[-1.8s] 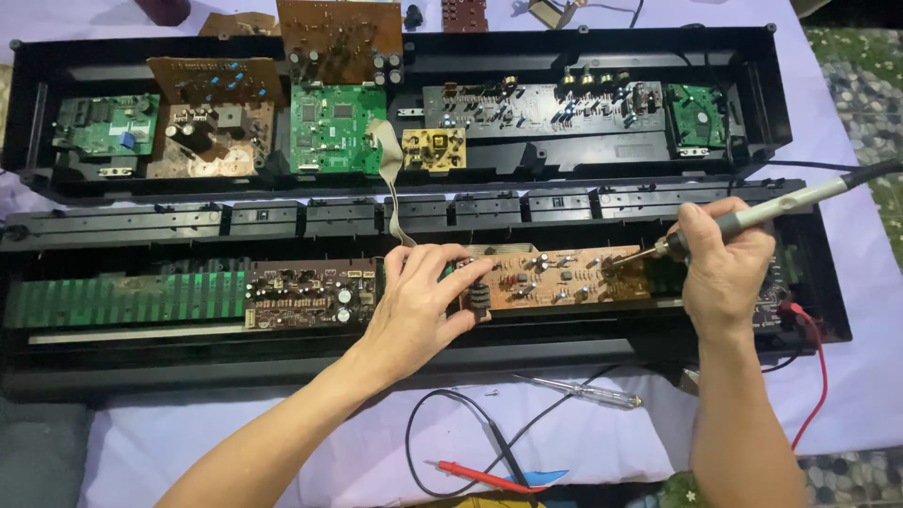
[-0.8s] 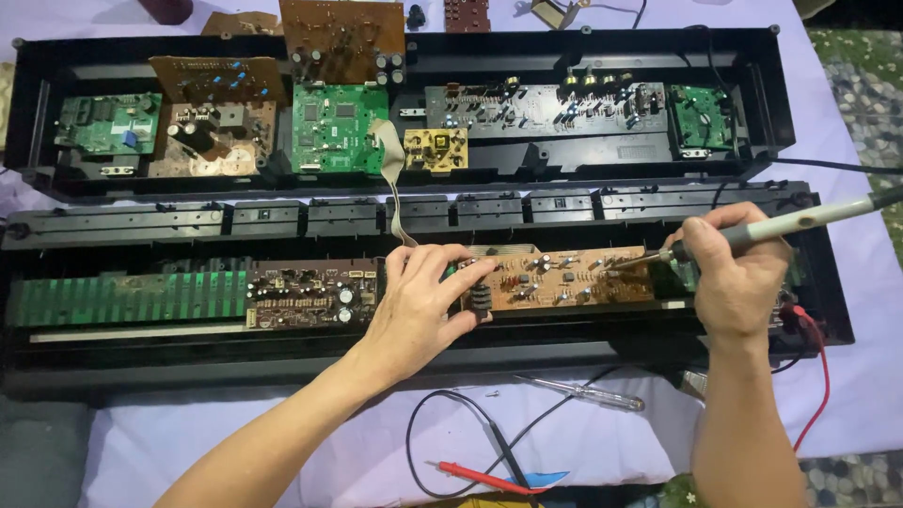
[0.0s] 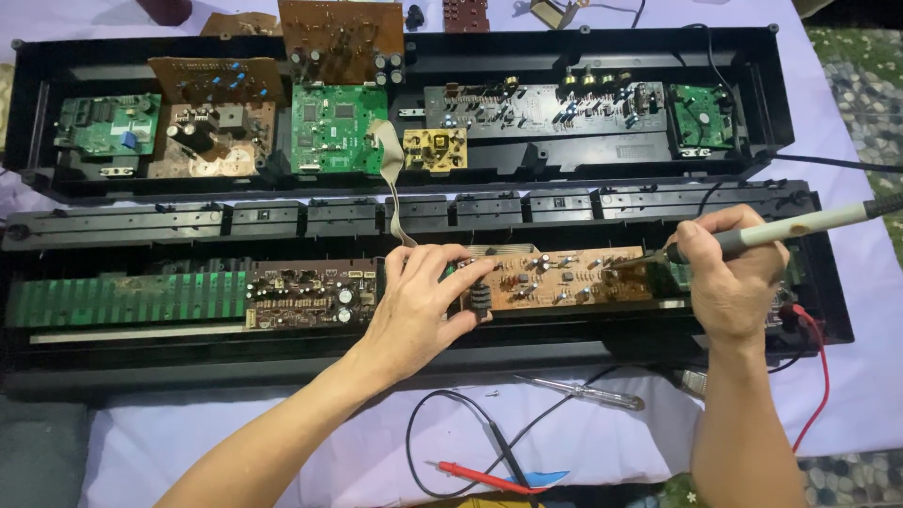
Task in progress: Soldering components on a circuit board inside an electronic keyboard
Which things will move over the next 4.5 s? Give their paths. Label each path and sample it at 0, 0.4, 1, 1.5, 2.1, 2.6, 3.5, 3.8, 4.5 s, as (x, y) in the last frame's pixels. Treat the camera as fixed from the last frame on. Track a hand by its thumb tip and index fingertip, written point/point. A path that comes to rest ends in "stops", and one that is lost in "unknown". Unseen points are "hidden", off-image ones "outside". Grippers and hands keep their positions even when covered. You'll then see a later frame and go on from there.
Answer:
white and grey soldering iron: (746, 237) (751, 237) (747, 236) (750, 233) (741, 231) (738, 231) (731, 231) (721, 232) (719, 232)
right hand: (687, 223)/(694, 236) (693, 221)/(697, 236) (690, 220)/(692, 236) (692, 221)/(697, 235) (683, 217)/(690, 231) (682, 219)/(687, 233) (674, 223)/(683, 228) (666, 221)/(670, 228) (663, 219)/(669, 229)

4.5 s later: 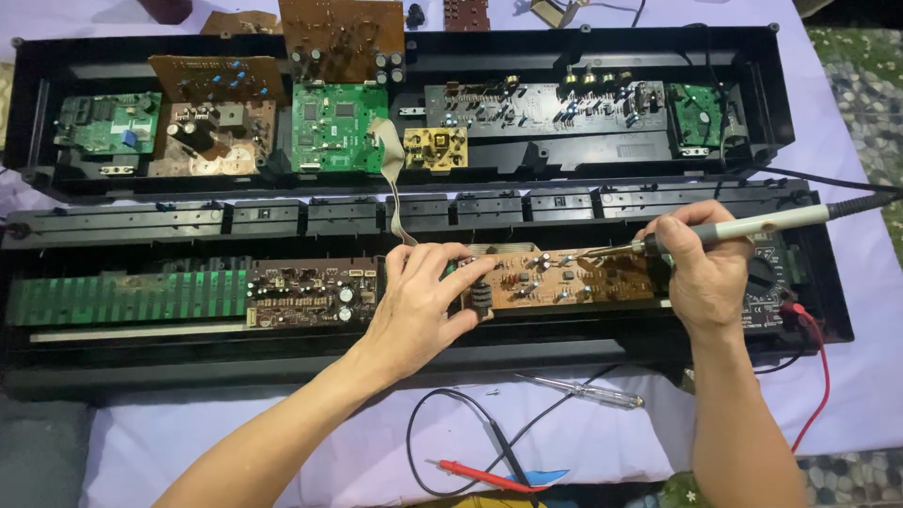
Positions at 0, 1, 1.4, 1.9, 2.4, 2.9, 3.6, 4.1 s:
right hand: (663, 218)/(670, 227) (654, 224)/(662, 231) (663, 226)/(672, 224) (661, 225)/(669, 230) (664, 223)/(669, 230) (665, 223)/(673, 233) (657, 224)/(662, 229) (651, 233)/(656, 229)

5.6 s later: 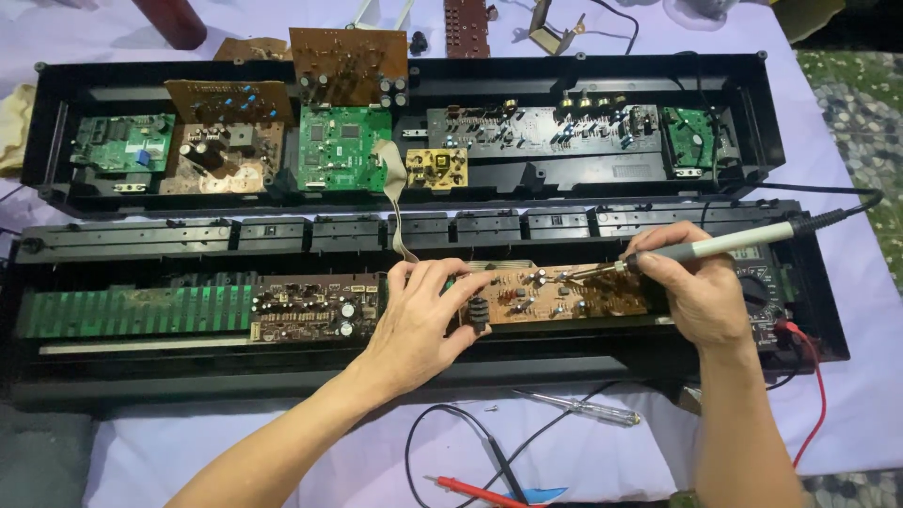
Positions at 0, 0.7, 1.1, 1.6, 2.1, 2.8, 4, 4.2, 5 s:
white and grey soldering iron: (697, 248) (696, 252) (699, 246) (701, 255) (695, 256) (715, 250) (709, 251) stops
right hand: (642, 257)/(647, 251) (642, 267)/(645, 252) (643, 248)/(647, 249) (644, 255)/(647, 256) (639, 255)/(640, 255) (659, 243)/(663, 247) (652, 246)/(656, 252) stops

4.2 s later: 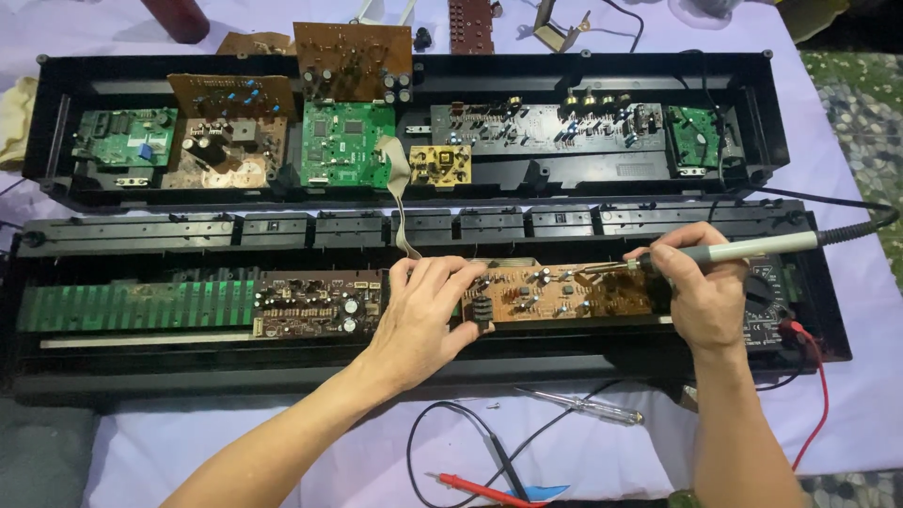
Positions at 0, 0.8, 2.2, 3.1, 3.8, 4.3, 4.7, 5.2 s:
right hand: (658, 247)/(658, 252) (652, 247)/(656, 254) (640, 249)/(645, 252) (642, 255)/(641, 256) (666, 241)/(670, 249) (655, 243)/(658, 246) (662, 242)/(664, 247) (674, 242)/(678, 252)

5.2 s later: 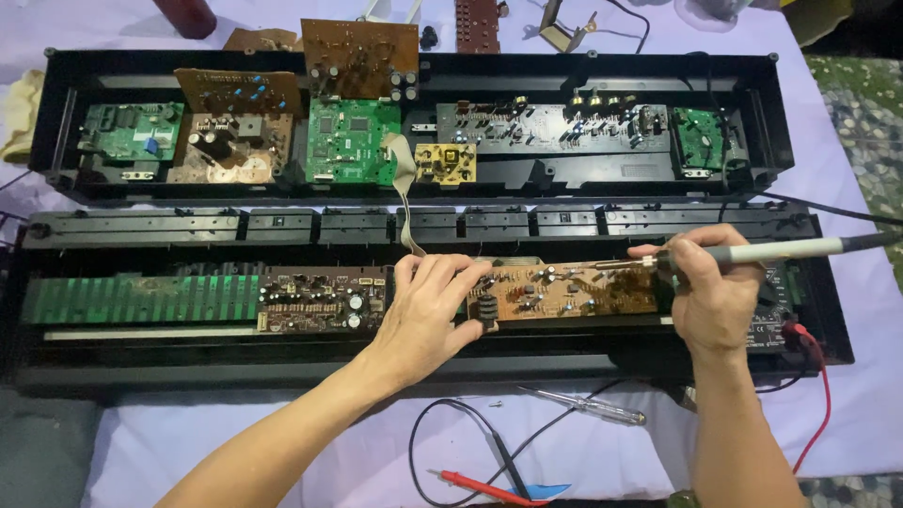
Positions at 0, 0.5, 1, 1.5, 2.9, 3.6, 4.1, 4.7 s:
white and grey soldering iron: (734, 254) (722, 253) (725, 254) (719, 265) (706, 286) (697, 278) (710, 274) (698, 272)
right hand: (679, 243)/(682, 252) (668, 243)/(672, 251) (670, 243)/(673, 252) (658, 258)/(663, 258) (648, 271)/(645, 270) (642, 266)/(642, 266) (653, 263)/(653, 260) (640, 260)/(641, 257)

